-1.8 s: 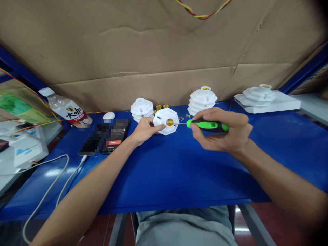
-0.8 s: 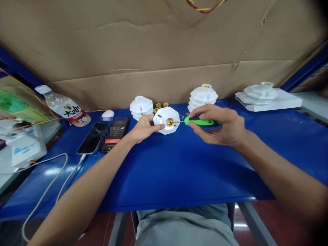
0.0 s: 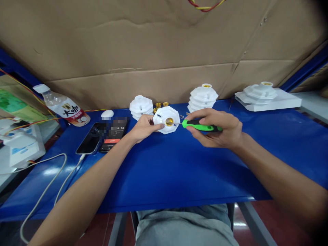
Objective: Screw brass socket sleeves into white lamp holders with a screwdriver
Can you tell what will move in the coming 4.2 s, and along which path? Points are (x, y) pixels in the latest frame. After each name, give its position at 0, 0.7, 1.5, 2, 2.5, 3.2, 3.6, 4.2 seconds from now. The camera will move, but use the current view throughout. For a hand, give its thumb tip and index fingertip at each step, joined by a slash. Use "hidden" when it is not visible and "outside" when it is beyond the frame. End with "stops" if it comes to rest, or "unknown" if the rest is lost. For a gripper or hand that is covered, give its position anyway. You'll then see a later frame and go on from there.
green and black screwdriver: (196, 126) (191, 130) (190, 133) (188, 134) (186, 132) (185, 128) (187, 125) (188, 125)
right hand: (186, 129)/(188, 127) (187, 133)/(185, 135) (185, 139)/(189, 138) (183, 138)/(186, 137) (183, 136)/(185, 136) (185, 132)/(178, 129) (180, 126)/(186, 119) (191, 130)/(182, 131)

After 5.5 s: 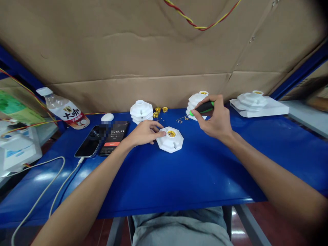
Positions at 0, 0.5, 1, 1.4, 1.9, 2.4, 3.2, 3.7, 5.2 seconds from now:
green and black screwdriver: (198, 111) (195, 113) (194, 113) (195, 115) (195, 117) (194, 118) (194, 118) (196, 114) (209, 103)
left hand: (168, 136)/(166, 131) (166, 132)/(167, 132) (164, 131)/(165, 132) (166, 128)/(165, 122) (166, 126)/(166, 124) (166, 125)/(166, 125) (164, 125)/(165, 125) (165, 126)/(166, 115) (168, 123)/(165, 122)
right hand: (191, 113)/(200, 103) (189, 116)/(197, 106) (189, 117)/(196, 107) (189, 121)/(202, 108) (188, 123)/(202, 110) (188, 123)/(202, 112) (187, 122)/(202, 111) (190, 119)/(204, 107) (200, 105)/(217, 94)

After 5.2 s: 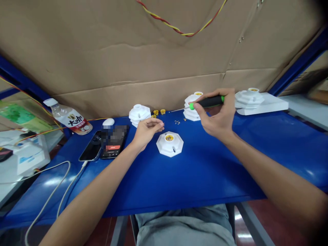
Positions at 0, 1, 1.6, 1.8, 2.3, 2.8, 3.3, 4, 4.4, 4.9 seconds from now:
green and black screwdriver: (200, 104) (194, 110) (194, 110) (195, 110) (197, 109) (195, 110) (190, 118) (188, 120) (187, 121) (186, 126)
right hand: (192, 106)/(207, 94) (185, 116)/(201, 102) (186, 116)/(202, 104) (186, 117)/(202, 103) (189, 114)/(205, 101) (188, 117)/(203, 104) (184, 124)/(196, 113) (183, 125)/(191, 117) (183, 126)/(191, 118) (182, 131)/(183, 127)

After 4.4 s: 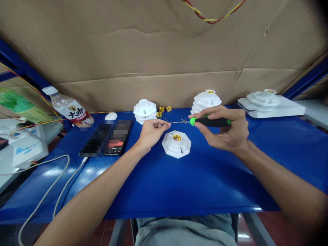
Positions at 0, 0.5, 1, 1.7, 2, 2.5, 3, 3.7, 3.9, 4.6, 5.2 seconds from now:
green and black screwdriver: (201, 122) (199, 127) (198, 127) (199, 125) (199, 123) (201, 119) (197, 114) (185, 128) (183, 133) (194, 116) (194, 115)
white octagonal lamp holder with brass sleeve: (176, 143) (176, 143) (176, 143) (176, 143) (176, 143) (176, 143) (176, 143) (176, 144) (176, 144) (178, 125) (178, 126)
small metal screw: (171, 124) (170, 124) (170, 124) (170, 123) (170, 123) (172, 119) (168, 101) (153, 113) (149, 121) (175, 86) (179, 85)
left hand: (171, 123)/(171, 125) (171, 124)/(170, 125) (171, 124)/(170, 125) (171, 124)/(170, 126) (171, 123)/(169, 125) (164, 118)/(164, 121) (157, 125)/(159, 124) (159, 128)/(162, 128) (159, 129)/(162, 126) (169, 126)/(168, 124) (176, 123)/(163, 121)
right hand: (194, 127)/(207, 119) (192, 132)/(196, 128) (192, 133)/(197, 131) (191, 131)/(196, 126) (190, 130)/(198, 119) (194, 122)/(202, 115) (194, 113)/(203, 112) (177, 139)/(180, 135) (178, 144)/(183, 141) (185, 125)/(189, 124) (185, 127)/(185, 124)

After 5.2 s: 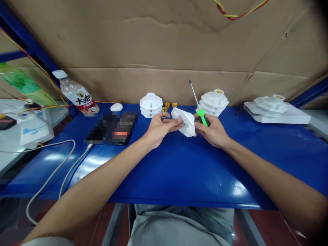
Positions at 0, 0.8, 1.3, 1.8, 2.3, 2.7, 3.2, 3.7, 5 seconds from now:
green and black screwdriver: (201, 113) (198, 115) (197, 116) (192, 121) (204, 109) (233, 101) (216, 115) (211, 117) (210, 119)
white octagonal lamp holder with brass sleeve: (184, 122) (183, 123) (181, 124) (180, 124) (177, 119) (175, 119) (175, 122) stops
small metal screw: (190, 81) (187, 85) (184, 87) (166, 98) (181, 81) (187, 108) hidden hidden hidden
left hand: (183, 120)/(170, 117) (181, 118)/(170, 115) (181, 119)/(181, 121) (184, 119)/(181, 122) (175, 117)/(176, 116) (174, 116)/(175, 117) (174, 118)/(175, 116) (174, 118)/(176, 119) (176, 120)/(176, 121)
right hand: (191, 124)/(191, 121) (189, 127)/(190, 122) (186, 126)/(189, 125) (189, 125)/(192, 131) (204, 116)/(202, 107) (231, 99)/(245, 91) (208, 120)/(223, 106) (206, 124)/(219, 111) (204, 124)/(212, 111)

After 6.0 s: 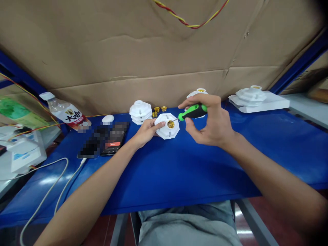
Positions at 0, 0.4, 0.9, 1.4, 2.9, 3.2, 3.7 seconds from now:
right hand: (185, 118)/(185, 101) (184, 117)/(187, 99) (184, 120)/(187, 98) (183, 122)/(189, 98) (181, 122)/(192, 104) (183, 122)/(186, 107) (184, 123)/(186, 105)

